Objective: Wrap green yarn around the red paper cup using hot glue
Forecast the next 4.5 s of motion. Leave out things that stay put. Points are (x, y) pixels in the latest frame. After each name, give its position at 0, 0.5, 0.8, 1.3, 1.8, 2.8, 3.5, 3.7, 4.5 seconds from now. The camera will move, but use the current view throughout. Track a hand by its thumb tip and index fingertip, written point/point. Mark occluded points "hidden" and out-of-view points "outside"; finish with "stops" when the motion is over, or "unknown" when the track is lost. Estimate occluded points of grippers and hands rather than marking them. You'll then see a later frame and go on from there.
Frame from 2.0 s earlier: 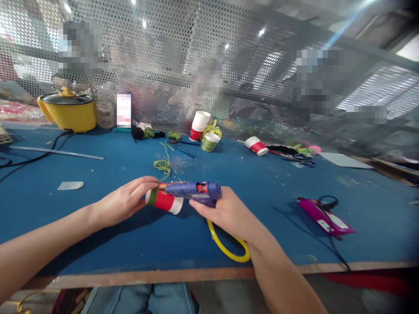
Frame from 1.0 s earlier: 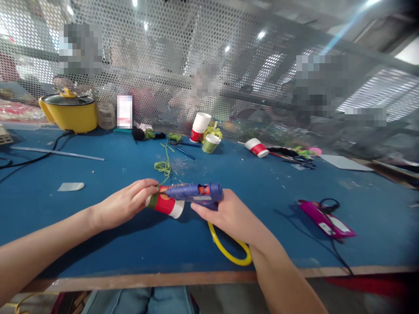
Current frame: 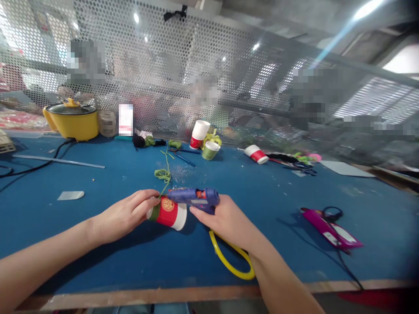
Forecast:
red and white paper cup: (168, 213) (165, 209) (165, 211) (166, 214) (167, 212) (169, 218) (171, 221) (171, 223) (172, 228)
blue hot glue gun: (198, 198) (212, 172) (208, 176) (210, 182) stops
left hand: (146, 209)/(160, 203) (144, 210)/(157, 200) (143, 211)/(158, 201) (146, 209)/(160, 204) (146, 210)/(160, 201) (157, 226)/(161, 202) (154, 228)/(162, 205) (154, 228)/(164, 205) (153, 230)/(169, 213)
right hand: (191, 206)/(187, 208) (208, 178)/(212, 185) (207, 173)/(217, 186) (152, 187)/(158, 201) (168, 177)/(169, 186) (165, 180)/(168, 188) (161, 190)/(165, 197) stops

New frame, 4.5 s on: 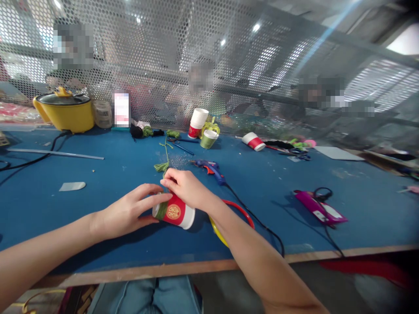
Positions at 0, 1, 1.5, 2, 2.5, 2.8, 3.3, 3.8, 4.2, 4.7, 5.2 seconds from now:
red and white paper cup: (174, 212) (170, 204) (165, 196) (165, 193) (163, 193) (164, 194) stops
blue hot glue gun: (210, 167) (209, 168) (209, 155) (200, 168) (200, 175) (197, 178) (196, 182) (197, 184) (198, 180) stops
left hand: (156, 215)/(172, 198) (151, 204)/(162, 191) (149, 197)/(158, 186) (146, 193)/(158, 184) (148, 194)/(157, 182) (149, 194)/(158, 182) (149, 194)/(158, 182) (148, 195)/(158, 183) (147, 193)/(159, 185) stops
right hand: (162, 180)/(166, 187) (212, 175)/(219, 177) (207, 170)/(207, 169) (197, 184)/(195, 182) (192, 188)/(196, 194) (190, 189)/(191, 192) (190, 192)/(189, 192) (190, 194)/(191, 196) (191, 190)/(189, 190) stops

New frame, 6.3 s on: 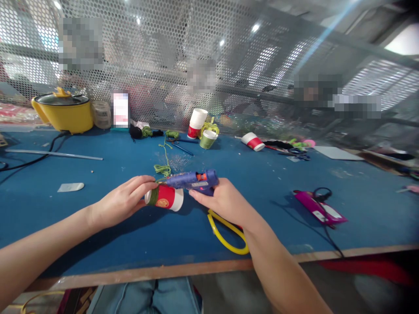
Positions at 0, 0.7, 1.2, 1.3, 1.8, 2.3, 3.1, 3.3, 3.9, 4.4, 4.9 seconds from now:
blue hot glue gun: (197, 181) (208, 160) (208, 169) (207, 170) (212, 173) stops
left hand: (147, 197)/(158, 187) (146, 193)/(154, 182) (145, 192)/(154, 183) (145, 192)/(155, 183) (146, 195)/(160, 191) (144, 196)/(162, 192) (146, 195)/(162, 189) (152, 206)/(162, 187) (157, 207)/(158, 185) (158, 212)/(159, 186) (157, 212)/(160, 188)
right hand: (191, 192)/(189, 192) (202, 170)/(206, 174) (208, 169)/(214, 176) (207, 167)/(211, 174) (155, 175)/(162, 188) (153, 173)/(159, 189) (161, 171)/(166, 173) (163, 171)/(166, 169) (162, 173)/(160, 169) (160, 171)/(158, 169) (160, 176)/(156, 174)

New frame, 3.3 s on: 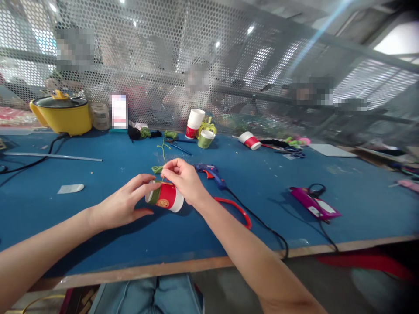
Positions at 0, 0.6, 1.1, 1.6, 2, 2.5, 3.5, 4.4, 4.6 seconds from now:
red and white paper cup: (166, 196) (165, 199) (167, 199) (167, 201) (168, 203) (167, 204) (166, 203) (166, 204) (169, 205)
left hand: (152, 205)/(161, 186) (156, 206)/(157, 184) (158, 211)/(159, 186) (157, 211)/(160, 188) (156, 212)/(162, 190) (156, 211)/(163, 189) (152, 205)/(161, 190) (156, 201)/(162, 190) (158, 201)/(166, 189)
right hand: (162, 170)/(165, 169) (161, 173)/(159, 169) (159, 171)/(157, 168) (159, 176)/(155, 174) (158, 180)/(154, 179) (157, 181)/(153, 180) (159, 179)/(154, 178) (160, 180)/(155, 178) (163, 180)/(159, 178)

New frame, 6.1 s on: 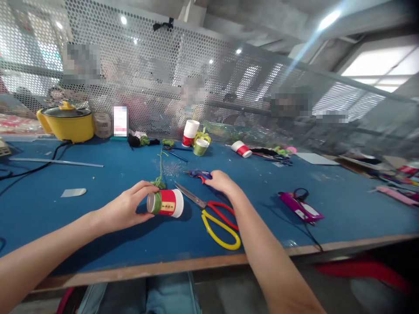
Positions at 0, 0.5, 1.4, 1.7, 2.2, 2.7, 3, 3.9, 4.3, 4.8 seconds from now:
red and white paper cup: (166, 203) (165, 201) (160, 196) (160, 195) (160, 196) (162, 198) (162, 198) (160, 197) (160, 196) (164, 198)
blue hot glue gun: (203, 176) (203, 171) (189, 187) (188, 191) (188, 190) (189, 188) (190, 188) (190, 191) (190, 192) (190, 186)
left hand: (152, 209)/(160, 191) (151, 206)/(159, 189) (148, 200)/(155, 183) (149, 200)/(155, 183) (149, 200)/(156, 183) (150, 200)/(158, 184) (150, 201)/(159, 185) (150, 200)/(156, 183) (150, 201)/(157, 183) (151, 203)/(160, 186)
right hand: (207, 178)/(208, 179) (207, 179)/(208, 174) (183, 197)/(185, 199) (184, 200)/(188, 203) (184, 200)/(190, 203) (185, 196)/(186, 198) (186, 196)/(186, 197) (186, 199)/(193, 205) (187, 200)/(191, 205) (186, 194)/(185, 197)

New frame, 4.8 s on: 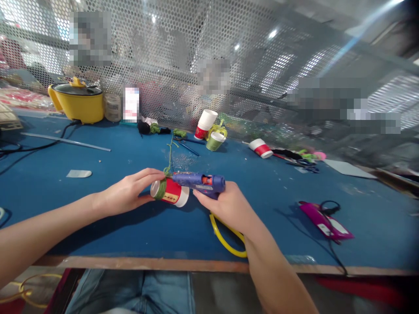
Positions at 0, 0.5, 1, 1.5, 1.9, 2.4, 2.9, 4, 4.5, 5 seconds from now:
red and white paper cup: (170, 192) (169, 189) (169, 191) (173, 195) (173, 195) (171, 193) (172, 195) (176, 202) stops
blue hot glue gun: (202, 183) (219, 161) (217, 169) (223, 173) stops
green yarn strand: (168, 170) (168, 170) (168, 170) (167, 171) (165, 169) (173, 161) (172, 162) (171, 169) (167, 174) (167, 172)
left hand: (156, 195)/(168, 178) (155, 192)/(165, 177) (155, 194)/(165, 177) (157, 197)/(172, 185) (156, 197)/(170, 185) (156, 197)/(166, 183) (155, 200)/(166, 185) (161, 208)/(168, 190) (160, 204)/(169, 191) (158, 207)/(170, 189)
right hand: (195, 190)/(194, 193) (210, 169)/(214, 174) (217, 168)/(222, 177) (161, 166)/(167, 188) (169, 163)/(170, 167) (177, 154)/(180, 159) (175, 155)/(177, 160) (170, 162)/(174, 168) (168, 169)/(171, 175) (169, 171)/(170, 176)

